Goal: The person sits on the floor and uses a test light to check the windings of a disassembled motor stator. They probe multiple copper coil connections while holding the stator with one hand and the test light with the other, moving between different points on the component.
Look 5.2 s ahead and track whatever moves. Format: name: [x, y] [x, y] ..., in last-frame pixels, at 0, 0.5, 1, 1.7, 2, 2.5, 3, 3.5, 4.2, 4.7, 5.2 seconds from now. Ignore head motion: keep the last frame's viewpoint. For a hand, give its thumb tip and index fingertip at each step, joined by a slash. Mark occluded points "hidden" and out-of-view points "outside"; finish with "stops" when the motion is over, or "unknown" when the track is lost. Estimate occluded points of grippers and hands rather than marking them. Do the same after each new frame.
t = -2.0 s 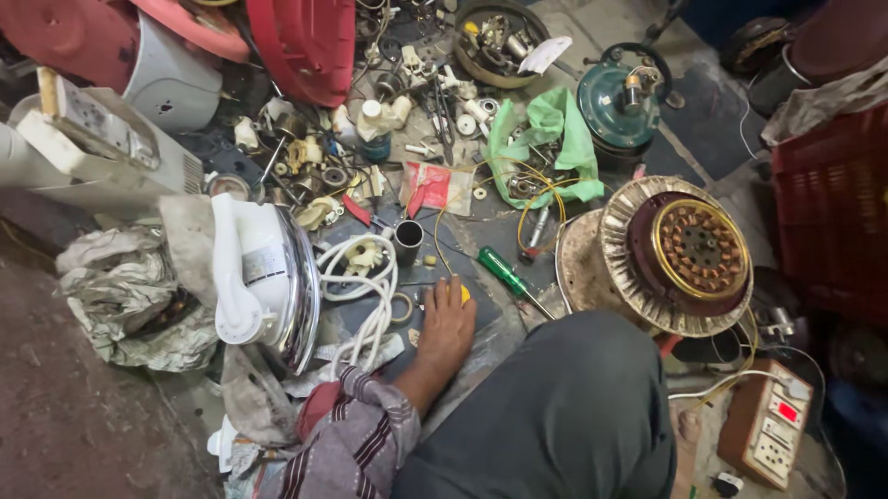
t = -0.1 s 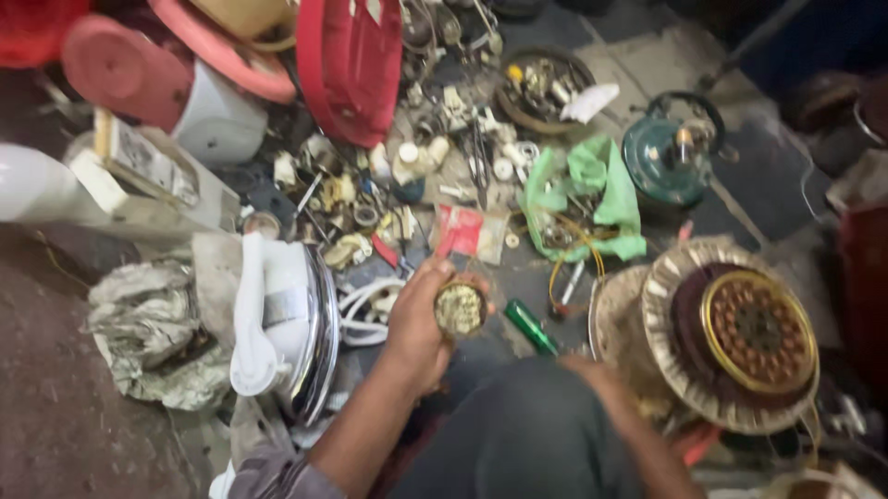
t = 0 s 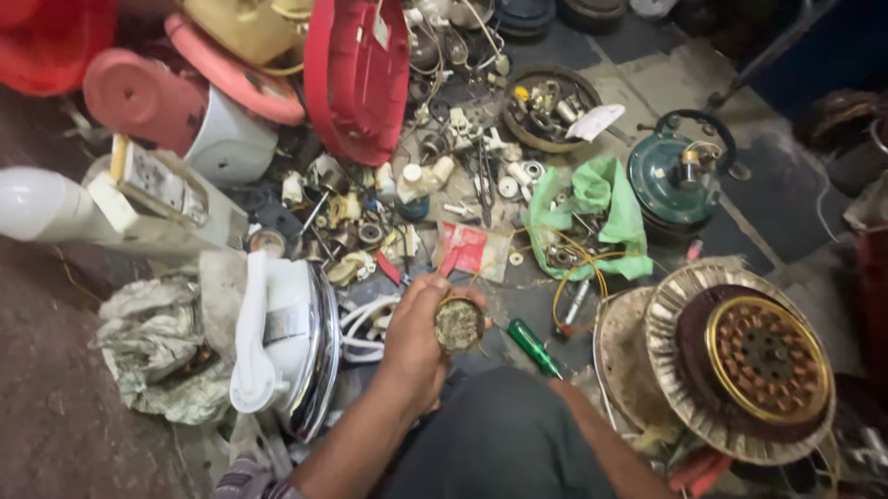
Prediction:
small round tin of paste: [458, 323] [438, 321] [629, 349] [726, 451] [691, 449] [700, 400] [694, 399] [687, 386] [657, 358] [680, 393] [687, 399]
yellow tester screwdriver: hidden hidden [746, 444] outside outside [795, 483] [782, 482] [771, 471] [841, 478] [800, 456] [796, 457]
left hand: [437, 282]/[448, 288] [422, 273]/[441, 279] [606, 296]/[623, 299] [720, 394]/[749, 411] [693, 399]/[726, 427] [692, 354]/[711, 365] [685, 352]/[697, 359] [679, 340]/[690, 345] [656, 313]/[665, 320] [679, 344]/[693, 357] [685, 352]/[696, 363]
right hand: [521, 389]/[520, 388] [486, 397]/[483, 385] [707, 415]/[697, 395] outside outside [759, 454]/[783, 434] [757, 457]/[774, 454] [794, 484]/[773, 467] [824, 484]/[833, 456] [821, 492]/[826, 464] [819, 498]/[818, 465]

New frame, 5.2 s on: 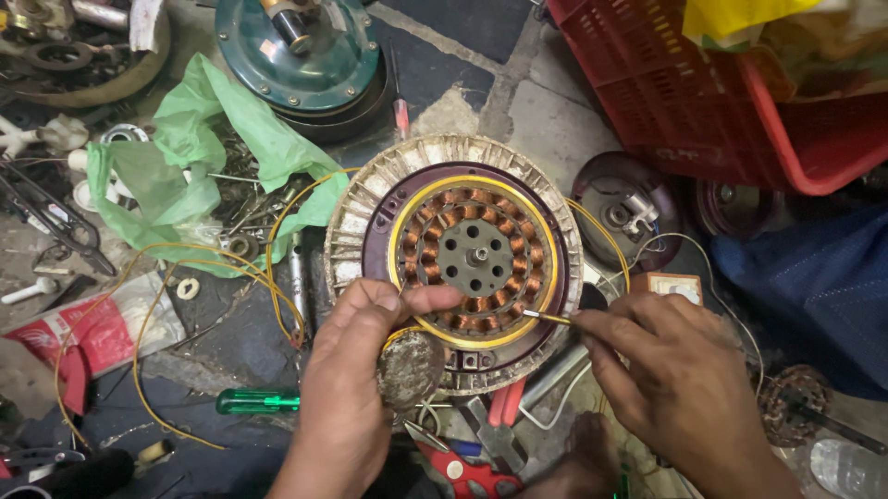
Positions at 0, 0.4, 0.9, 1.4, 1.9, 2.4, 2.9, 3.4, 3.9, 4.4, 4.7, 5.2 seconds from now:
yellow tester screwdriver: [561, 320] [559, 315] [565, 313] [556, 316] [553, 320] [546, 339] [546, 339] [550, 334] [538, 332] [536, 333] stops
right hand: [595, 351]/[580, 317] [586, 344]/[576, 312] [592, 343]/[585, 311] [583, 342]/[575, 314] [582, 349]/[572, 320] [555, 362]/[547, 328] [563, 364]/[555, 334] [565, 365]/[558, 331] [569, 369]/[555, 335] [578, 373]/[556, 346] [576, 383]/[550, 351] [573, 377]/[551, 342]

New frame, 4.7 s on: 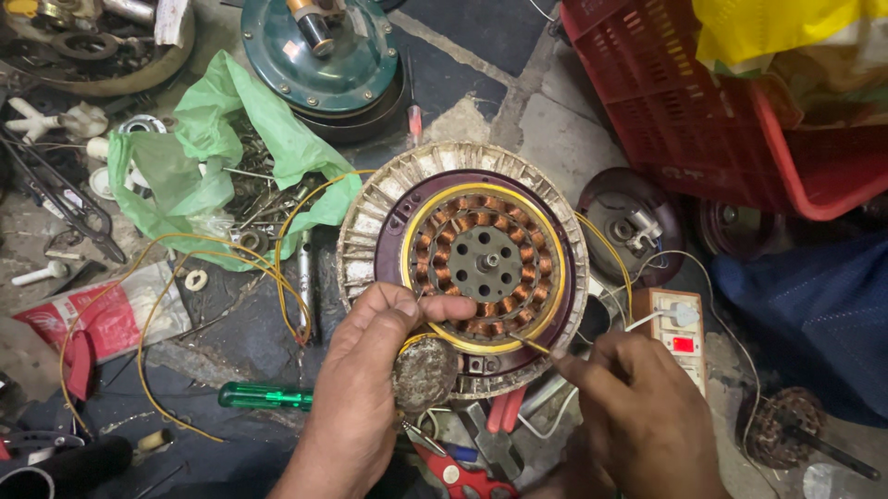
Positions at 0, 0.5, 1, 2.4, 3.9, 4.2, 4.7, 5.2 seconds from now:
yellow tester screwdriver: [542, 349] [546, 346] [555, 333] [554, 346] [550, 410] [509, 332] [506, 345] [506, 351]
left hand: [404, 304]/[425, 313] [403, 305]/[420, 312] [402, 305]/[419, 312] [396, 302]/[413, 309] [424, 285]/[435, 295] [460, 315]/[453, 311] [476, 334]/[456, 325] [470, 337]/[452, 324]
right hand: [588, 395]/[563, 361] [585, 388]/[565, 352] [594, 375]/[576, 345] [582, 381]/[580, 349] [517, 405]/[520, 353] [512, 361]/[496, 316] [509, 375]/[491, 335] [514, 380]/[495, 341]

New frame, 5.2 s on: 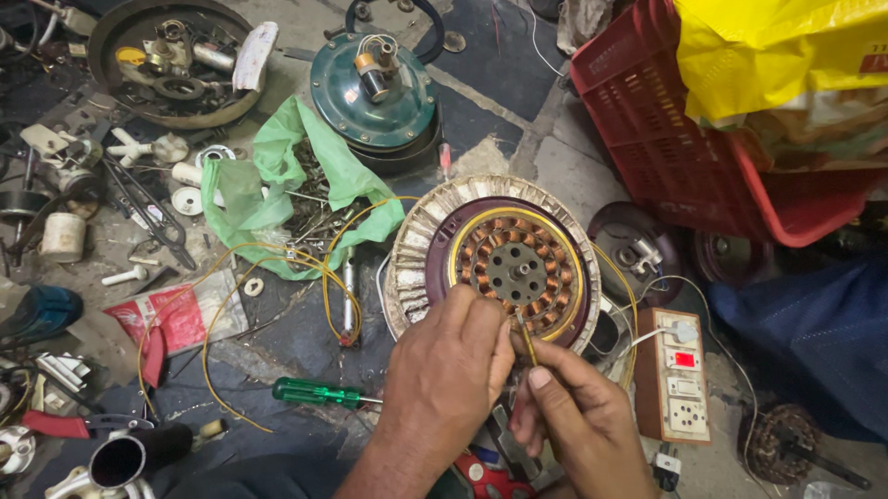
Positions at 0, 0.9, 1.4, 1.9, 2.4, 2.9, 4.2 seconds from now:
yellow tester screwdriver: [531, 355] [543, 369] [542, 373] [555, 381] [549, 385] [608, 373] [583, 342]
left hand: [509, 333]/[494, 322] [519, 337]/[506, 321] [515, 343]/[502, 324] [516, 342]/[508, 318] [517, 354]/[508, 332] [479, 298]/[472, 293] [443, 264]/[446, 271]
right hand: [540, 380]/[521, 347] [548, 376]/[525, 349] [545, 380]/[521, 353] [554, 383]/[529, 355] [552, 387]/[523, 358] [614, 348]/[605, 325] [467, 403]/[464, 357]

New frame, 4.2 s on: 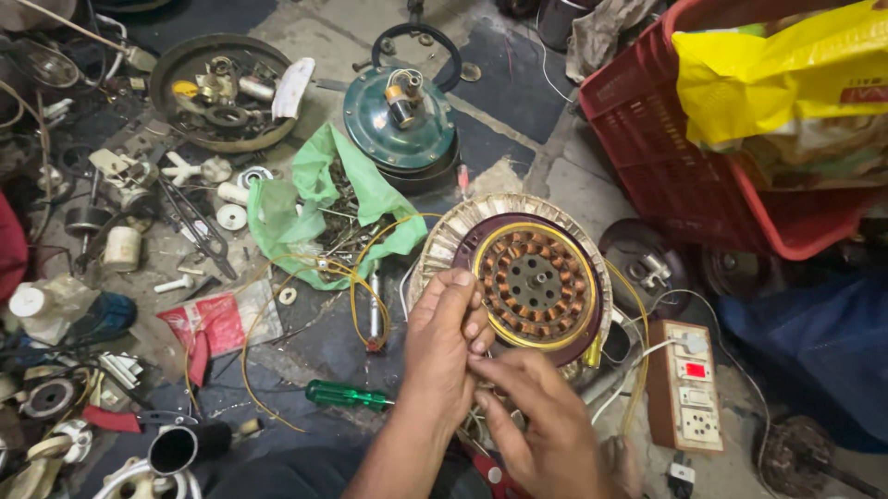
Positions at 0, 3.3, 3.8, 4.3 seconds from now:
soldering iron probe with red light: [462, 179] [457, 124] [455, 170] [549, 253]
long yellow wire: [352, 274] [352, 274] [303, 419] [452, 461]
right hand: [486, 405]/[483, 362] [498, 148]/[467, 134] [537, 228]/[487, 187] [859, 391]/outside

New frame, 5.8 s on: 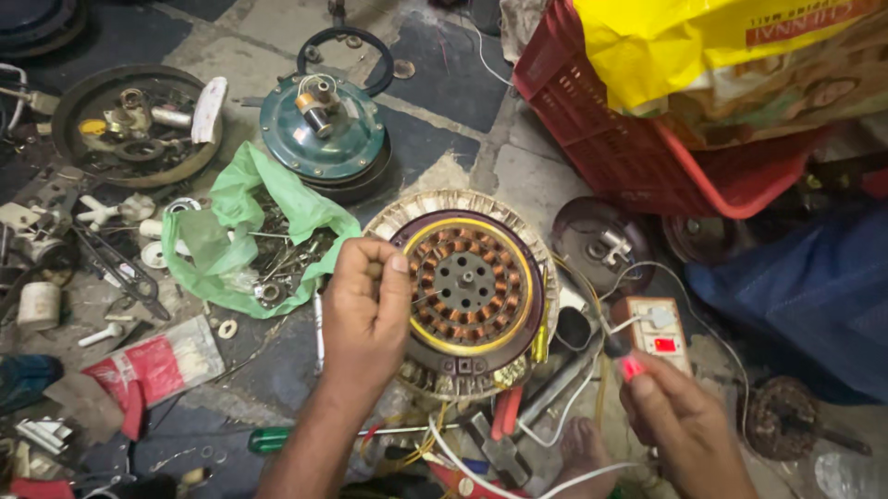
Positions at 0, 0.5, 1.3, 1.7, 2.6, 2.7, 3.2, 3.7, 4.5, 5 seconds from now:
soldering iron probe with red light: [631, 369] [596, 419] [593, 430] [595, 432] [595, 433] [593, 432] [596, 434] [595, 435] [594, 437] [624, 430]
left hand: [404, 262]/[400, 266] [443, 278]/[439, 282] [452, 280]/[450, 285] [450, 280]/[448, 285] [450, 282]/[449, 286] [447, 280]/[446, 284] [450, 282]/[448, 286] [452, 282]/[450, 287] [459, 285]/[458, 290] [433, 274]/[433, 278]
right hand: [641, 394]/[625, 366] [603, 441]/[596, 413] [606, 442]/[588, 424] [606, 443]/[588, 424] [616, 438]/[593, 418] [614, 439]/[594, 419] [625, 435]/[596, 418] [626, 435]/[595, 418] [623, 437]/[592, 420] [647, 445]/[625, 416]

